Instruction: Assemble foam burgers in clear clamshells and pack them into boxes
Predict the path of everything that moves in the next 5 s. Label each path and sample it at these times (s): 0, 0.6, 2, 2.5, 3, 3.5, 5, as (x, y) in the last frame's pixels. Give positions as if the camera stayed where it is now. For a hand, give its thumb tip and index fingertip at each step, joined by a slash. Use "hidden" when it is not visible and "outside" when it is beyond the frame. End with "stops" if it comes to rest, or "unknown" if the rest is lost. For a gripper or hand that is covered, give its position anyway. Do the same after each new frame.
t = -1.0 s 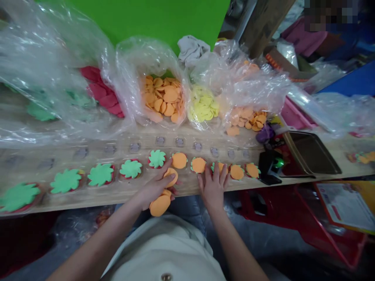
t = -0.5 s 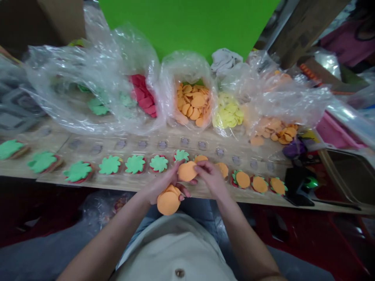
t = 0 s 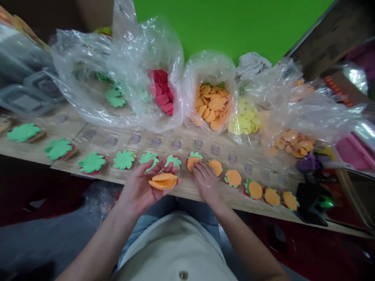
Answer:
orange foam bun disc: hidden hidden (158, 171) (149, 169) (147, 164) (151, 158) (151, 158)
orange foam bun disc stack: (163, 182) (169, 176) (137, 177) (119, 175) (108, 194) (110, 174) hidden
left hand: (156, 164)/(165, 161) (166, 173)/(171, 160) (145, 172)/(146, 166) (135, 171)/(138, 167) (120, 179)/(127, 168) (118, 174)/(123, 163) unknown
right hand: (194, 175)/(189, 170) (200, 176)/(194, 167) (159, 172)/(156, 173) (149, 165)/(147, 168) (142, 159)/(142, 159) (129, 169)/(130, 165) unknown

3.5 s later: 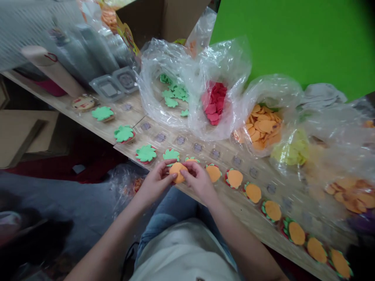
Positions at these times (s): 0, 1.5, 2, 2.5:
orange foam bun disc stack: (178, 173) hidden (209, 161) (209, 161)

